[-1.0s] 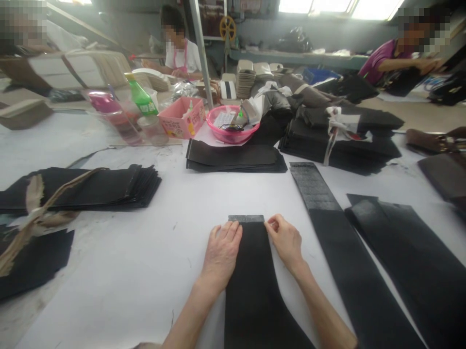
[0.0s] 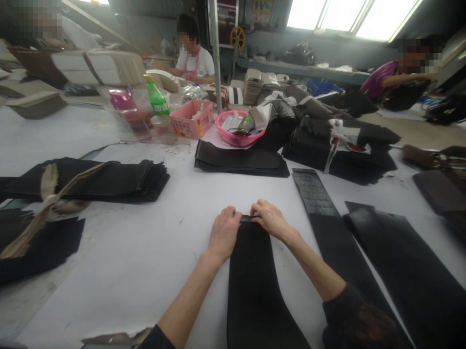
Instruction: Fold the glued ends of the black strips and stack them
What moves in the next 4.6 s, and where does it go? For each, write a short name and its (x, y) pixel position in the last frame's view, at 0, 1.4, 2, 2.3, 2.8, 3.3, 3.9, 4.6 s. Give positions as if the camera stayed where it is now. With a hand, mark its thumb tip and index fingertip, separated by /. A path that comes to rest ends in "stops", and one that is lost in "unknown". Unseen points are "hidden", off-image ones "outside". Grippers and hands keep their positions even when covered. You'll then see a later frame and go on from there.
left hand: (239, 222)/(242, 218) (244, 226)/(249, 221) (245, 227)/(251, 220) (246, 227)/(253, 220) (246, 228)/(255, 219) (248, 228)/(257, 219) (249, 228)/(259, 219) (240, 223)/(243, 221)
right hand: (253, 219)/(254, 216) (257, 223)/(251, 220) (259, 221)/(255, 221) (260, 223)/(254, 221) (265, 222)/(260, 221) (267, 222)/(261, 220) (271, 224)/(263, 222) (252, 223)/(247, 220)

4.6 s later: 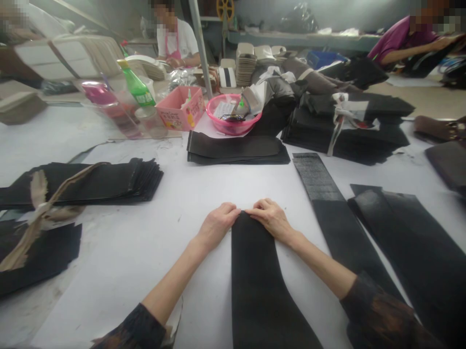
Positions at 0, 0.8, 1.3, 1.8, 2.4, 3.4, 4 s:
black strip with glued end: (260, 289) (259, 282) (258, 279) (257, 279) (260, 281) (264, 284) (265, 305)
left hand: (238, 217)/(241, 214) (233, 218)/(239, 213) (232, 218)/(237, 212) (232, 219)/(237, 212) (230, 219)/(236, 213) (231, 221)/(237, 213) (227, 227)/(232, 218)
right hand: (251, 216)/(246, 212) (254, 216)/(241, 211) (254, 215)/(240, 210) (251, 218)/(242, 211) (265, 216)/(257, 211) (264, 218)/(258, 210) (258, 218)/(260, 217)

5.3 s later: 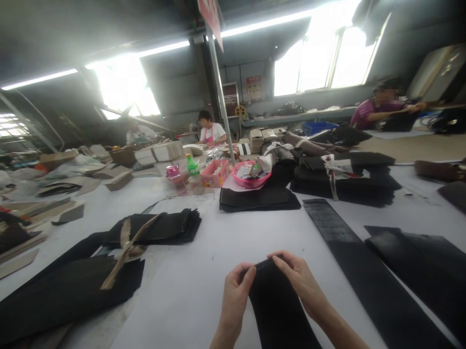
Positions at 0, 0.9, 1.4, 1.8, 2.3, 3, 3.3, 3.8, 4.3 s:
black strip with glued end: (282, 320) (290, 345) outside outside outside outside outside (275, 323) (290, 318)
left hand: (255, 269)/(258, 269) (244, 284)/(253, 288) (253, 276)/(253, 268) (267, 274)/(269, 284) (261, 276)/(268, 276) (255, 280)/(257, 289) (237, 272)/(237, 277) (262, 272)/(265, 277) (230, 276)/(232, 285)
right hand: (275, 256)/(268, 256) (276, 263)/(268, 264) (279, 263)/(270, 261) (283, 265)/(279, 268) (287, 260)/(275, 259) (283, 261)/(279, 268) (293, 256)/(289, 258) (268, 265)/(266, 261) (293, 251)/(292, 250)

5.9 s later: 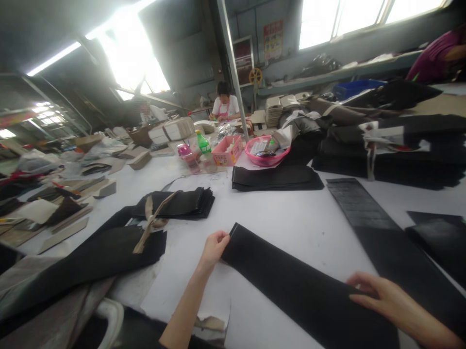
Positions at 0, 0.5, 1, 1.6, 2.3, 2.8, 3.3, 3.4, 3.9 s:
black strip with glued end: (302, 289) (290, 277) (310, 244) (269, 178) stops
black strip with glued end: (408, 276) (408, 276) (408, 276) (408, 276) (408, 276) (408, 276) outside outside outside
left hand: (230, 234)/(230, 240) (225, 238)/(225, 242) (231, 217)/(231, 221) (235, 173)/(234, 171) (264, 223)/(260, 221) (281, 246)/(272, 251) (281, 247)/(274, 249) (289, 252)/(282, 252) (413, 317)/(424, 301)

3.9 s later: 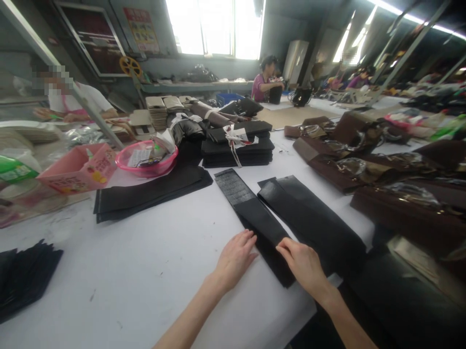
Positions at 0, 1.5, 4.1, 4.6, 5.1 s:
black strip with glued end: (271, 229) (272, 226) hidden (191, 322) (143, 345)
left hand: (256, 253)/(259, 239) (261, 243)/(257, 237) unknown
right hand: (279, 245)/(280, 253) (312, 253)/(313, 254) unknown

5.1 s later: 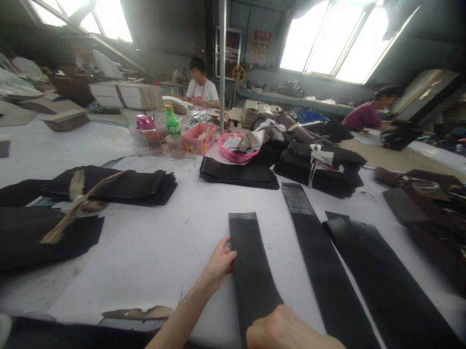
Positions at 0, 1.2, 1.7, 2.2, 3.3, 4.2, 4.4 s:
black strip with glued end: (253, 276) (281, 252) stops
black strip with glued end: (382, 273) (382, 273) (415, 290) (421, 293) (454, 292) (416, 277) (395, 267)
left hand: (242, 252)/(238, 235) (234, 270)/(243, 259) unknown
right hand: outside (338, 254)/(338, 250) (338, 240)/(344, 233) (349, 243)/(348, 239) (372, 261)/(367, 257) outside (436, 268)/(438, 263)

